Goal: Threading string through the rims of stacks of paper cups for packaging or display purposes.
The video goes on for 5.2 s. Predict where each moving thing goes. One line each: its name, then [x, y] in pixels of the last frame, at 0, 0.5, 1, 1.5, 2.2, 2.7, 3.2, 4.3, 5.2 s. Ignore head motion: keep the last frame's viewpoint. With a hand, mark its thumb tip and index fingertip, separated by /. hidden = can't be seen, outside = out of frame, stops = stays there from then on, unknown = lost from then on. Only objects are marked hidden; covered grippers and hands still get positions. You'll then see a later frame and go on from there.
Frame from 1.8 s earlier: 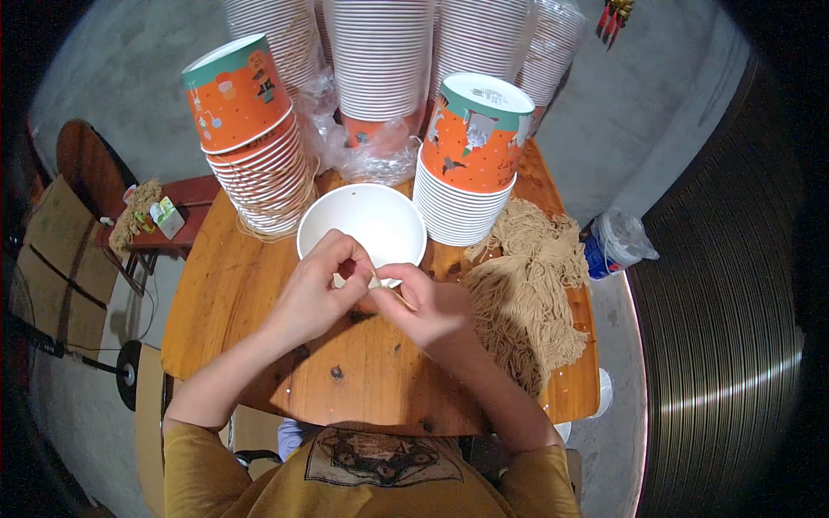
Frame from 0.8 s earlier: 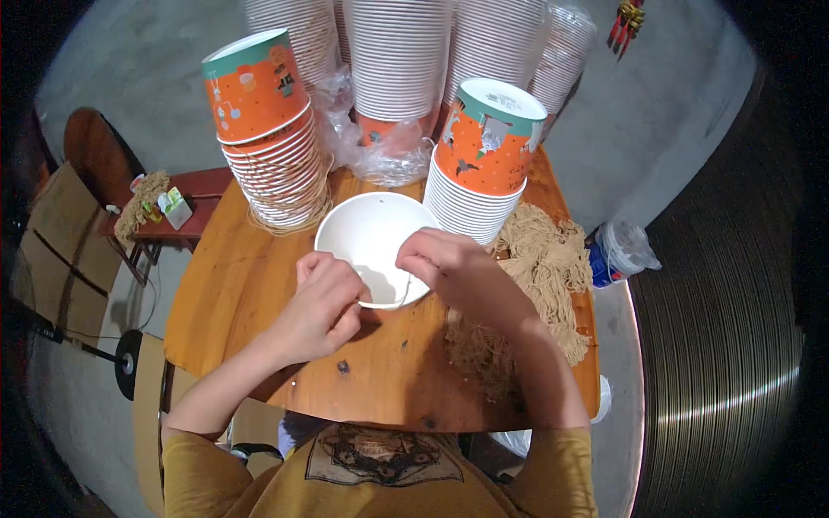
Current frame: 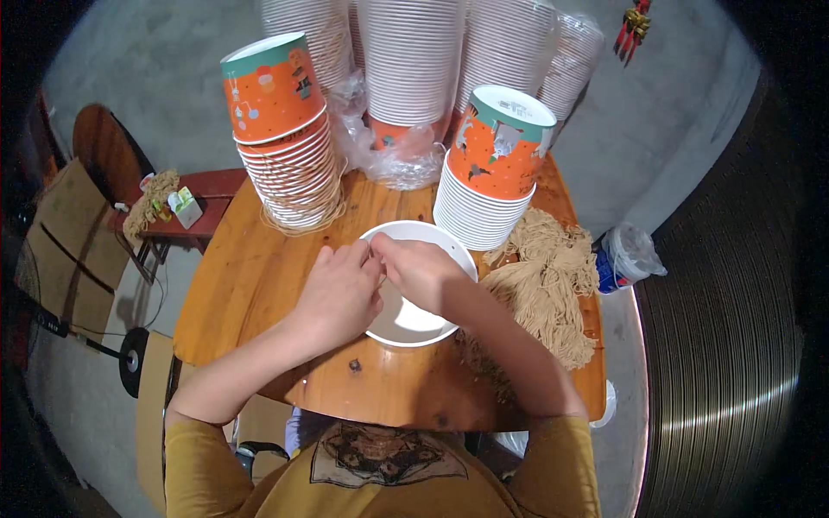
orange paper bucket with white interior: [414, 286] [405, 278] [403, 277] [402, 282] [382, 274] [405, 255] [401, 259] [386, 265] [386, 258]
piece of tan twine: [399, 290] [386, 291] [390, 296] [386, 294] [406, 261] [446, 245] [439, 262] [419, 252] [419, 243]
left hand: [372, 294]/[370, 279] [361, 340]/[366, 321] [357, 331]/[358, 320] [342, 329]/[348, 321] [360, 260]/[371, 234] [412, 320]/[418, 297] [404, 359]/[396, 347] [390, 302]/[409, 279] [414, 294]/[421, 293]
right hand: [389, 262]/[385, 252] [402, 265]/[400, 258] [403, 271]/[399, 266] [403, 258]/[400, 258] [468, 224]/[449, 222] [490, 227]/[469, 223] [443, 338]/[438, 318] [420, 302]/[428, 299] [426, 302]/[435, 307]

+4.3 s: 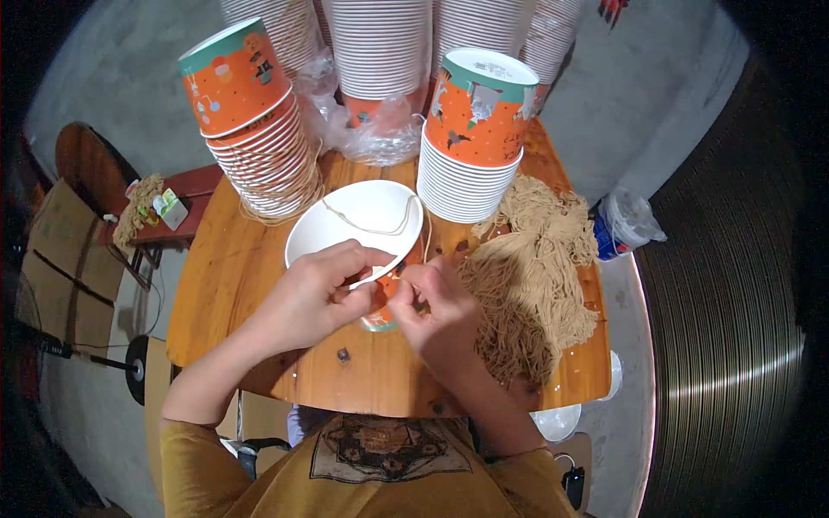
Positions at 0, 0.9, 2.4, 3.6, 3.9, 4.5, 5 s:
piece of tan twine: [395, 232] [394, 221] [373, 252] [340, 247] [338, 241] [361, 243] [348, 241]
left hand: [367, 289]/[385, 262] [392, 278]/[401, 275] [385, 258]/[390, 241] [422, 270]/[424, 261] [418, 265]/[404, 229] [426, 272]/[422, 279] [429, 272]/[427, 274]
right hand: [401, 286]/[407, 282] [408, 285]/[418, 289] [397, 257]/[397, 265] [433, 233]/[429, 227] [426, 231]/[421, 232] [432, 231]/[427, 224] [433, 290]/[441, 280]

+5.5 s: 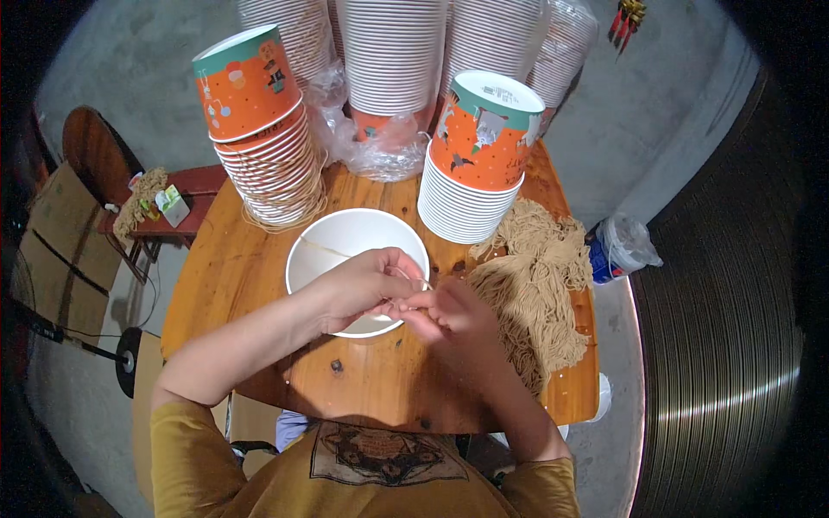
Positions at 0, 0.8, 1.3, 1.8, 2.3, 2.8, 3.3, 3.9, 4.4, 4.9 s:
piece of tan twine: [339, 254] [342, 255] [343, 254] [347, 257] [345, 255] [349, 255] [351, 255] [353, 261] stops
left hand: [415, 291]/[418, 280] [415, 298]/[412, 279] [412, 296]/[406, 288] [411, 298]/[404, 291] [415, 298]/[409, 277] [418, 296]/[413, 271] [419, 297]/[411, 272] [418, 298]/[406, 279] [421, 295]/[408, 280] [418, 302]/[416, 279]
right hand: [413, 313]/[412, 302] [421, 299]/[433, 290] [423, 299]/[436, 296] [423, 308]/[436, 305] [423, 304]/[433, 302] [432, 299]/[438, 299] [434, 304]/[435, 294] [436, 288]/[431, 301] [424, 306]/[432, 288] [423, 305]/[428, 290]

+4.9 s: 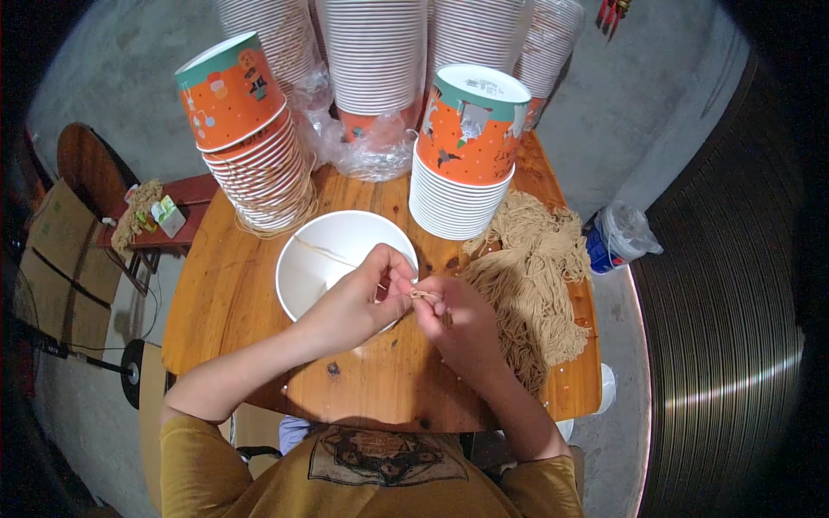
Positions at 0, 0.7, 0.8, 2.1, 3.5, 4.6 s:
orange paper bucket with white interior: [346, 272] [348, 271] [348, 271] [354, 271] [363, 269] [358, 282]
piece of tan twine: [346, 262] [347, 261] [347, 261] [351, 258] [359, 252] [357, 255]
left hand: [410, 301]/[406, 278] [403, 303]/[397, 297] [403, 304]/[397, 297] [401, 308]/[391, 304] [394, 309]/[389, 298] [346, 325]/[364, 315]
right hand: [415, 305]/[420, 289] [421, 304]/[429, 289] [423, 303]/[428, 290] [426, 303]/[429, 300] [418, 323]/[422, 314] [372, 297]/[370, 291]

